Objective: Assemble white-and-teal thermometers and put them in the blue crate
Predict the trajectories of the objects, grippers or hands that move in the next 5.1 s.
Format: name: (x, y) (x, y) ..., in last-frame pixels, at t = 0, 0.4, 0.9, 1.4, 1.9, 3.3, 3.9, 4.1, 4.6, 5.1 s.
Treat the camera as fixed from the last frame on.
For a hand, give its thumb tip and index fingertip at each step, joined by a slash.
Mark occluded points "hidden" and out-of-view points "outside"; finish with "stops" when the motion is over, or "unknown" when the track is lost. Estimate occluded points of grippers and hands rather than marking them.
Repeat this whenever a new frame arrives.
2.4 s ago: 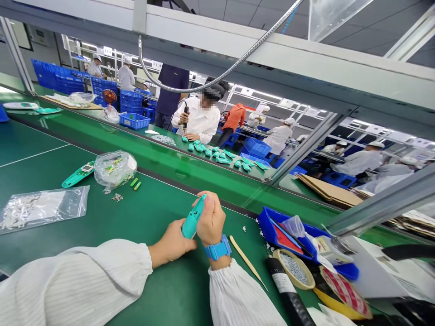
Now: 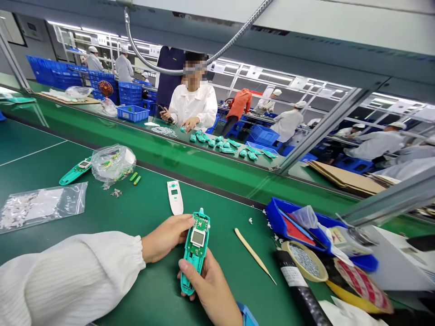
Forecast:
teal thermometer body: (195, 252) (181, 253) (194, 261) (189, 266) (189, 271) (189, 270) (185, 269) stops
wooden-handled pick tool: (254, 254) (254, 254) (245, 243) (247, 252) (238, 260) (229, 259) (234, 260) (233, 260) (225, 257) (221, 255)
left hand: (199, 217)/(206, 224) (197, 226)/(206, 230) (201, 249)/(202, 254) (198, 254)/(197, 260) (197, 253)/(195, 262) (197, 253)/(194, 261) (196, 283)/(198, 256) (195, 284)/(197, 258) (193, 285)/(197, 254) (193, 284)/(196, 253)
right hand: (182, 255)/(185, 249) (203, 260)/(200, 270) (242, 243)/(248, 249) (231, 250)/(227, 250) (224, 258)/(215, 258) (210, 256)/(205, 258) (218, 256)/(210, 257) (218, 257)/(210, 257) (208, 254)/(199, 253) (204, 252)/(197, 253)

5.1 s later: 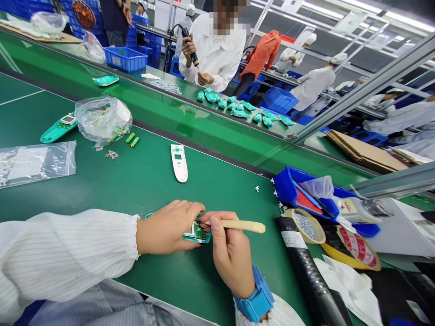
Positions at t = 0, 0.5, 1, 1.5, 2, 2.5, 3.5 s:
teal thermometer body: (189, 232) (190, 233) (191, 235) (191, 235) (190, 235) (186, 236) (189, 216)
white thermometer front cover: (179, 163) (179, 163) (179, 163) (179, 163) (179, 163) (179, 163) (287, 221)
wooden-handled pick tool: (236, 225) (242, 218) (258, 257) (253, 261) (267, 251) (250, 221) (242, 198)
left hand: (198, 245)/(203, 218) (199, 245)/(205, 218) (193, 244)/(205, 222) (193, 247)/(206, 224) (194, 248)/(205, 224) (187, 250)/(191, 223) (214, 234)/(201, 213)
right hand: (214, 219)/(205, 220) (225, 216)/(217, 217) (238, 251)/(227, 249) (230, 252)/(218, 250) (246, 242)/(235, 240) (237, 219)/(231, 214) (287, 213)/(261, 210)

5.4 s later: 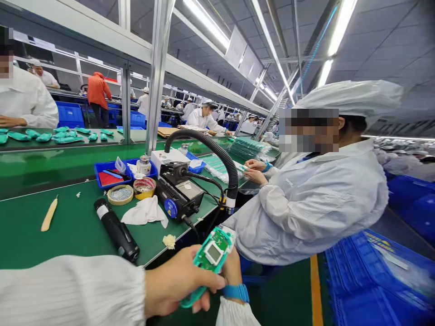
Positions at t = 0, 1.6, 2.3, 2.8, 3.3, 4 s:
teal thermometer body: (207, 263) outside outside outside outside outside
left hand: (221, 278)/(216, 264) outside outside outside outside outside

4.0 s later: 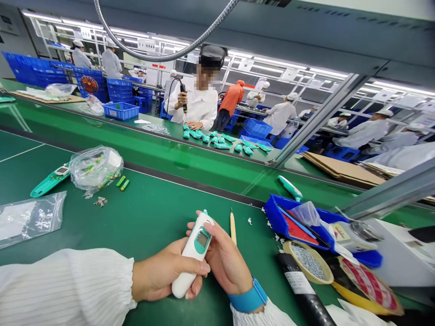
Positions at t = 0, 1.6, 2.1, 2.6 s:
teal thermometer body: (194, 254) (199, 241) (193, 258) (211, 242)
white thermometer front cover: (193, 254) (200, 247) (193, 260) (210, 243)
black electric screwdriver: (304, 293) hidden (312, 316) outside
left hand: (211, 267)/(206, 256) (201, 265)/(199, 251) (212, 287)/(199, 251) (213, 272)/(210, 242)
right hand: (206, 219)/(198, 213) (259, 255)/(259, 231) outside unknown

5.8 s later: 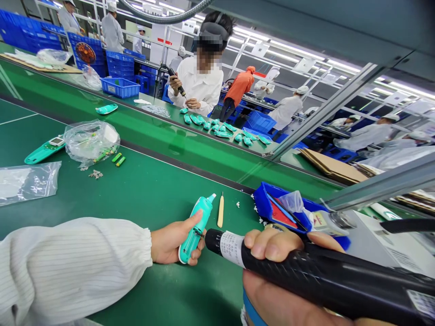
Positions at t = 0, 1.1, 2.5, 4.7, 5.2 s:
teal thermometer body: (195, 229) (195, 231) (198, 230) (189, 218) (194, 217)
black electric screwdriver: (319, 276) (315, 266) (389, 259) hidden hidden
left hand: (202, 208)/(204, 237) (204, 212)/(205, 239) (212, 237)/(208, 239) (210, 231)/(202, 224) (214, 231)/(205, 230)
right hand: outside/(314, 233) outside/(274, 228) (395, 249)/(377, 235) unknown

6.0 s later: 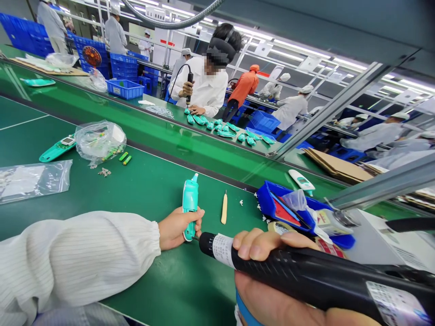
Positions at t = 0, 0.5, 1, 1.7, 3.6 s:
teal thermometer body: (190, 208) (188, 207) (177, 195) (147, 194) (153, 166)
black electric screwdriver: (313, 276) (300, 280) (277, 266) (264, 257) hidden
pair of green batteries: (126, 158) (126, 158) (126, 158) (126, 158) (163, 166)
left hand: (207, 210)/(200, 213) (203, 209)/(198, 211) (193, 199)/(188, 200) (164, 197)/(160, 197) (165, 172)/(160, 169)
right hand: (373, 325)/(287, 241) outside/(272, 248) unknown

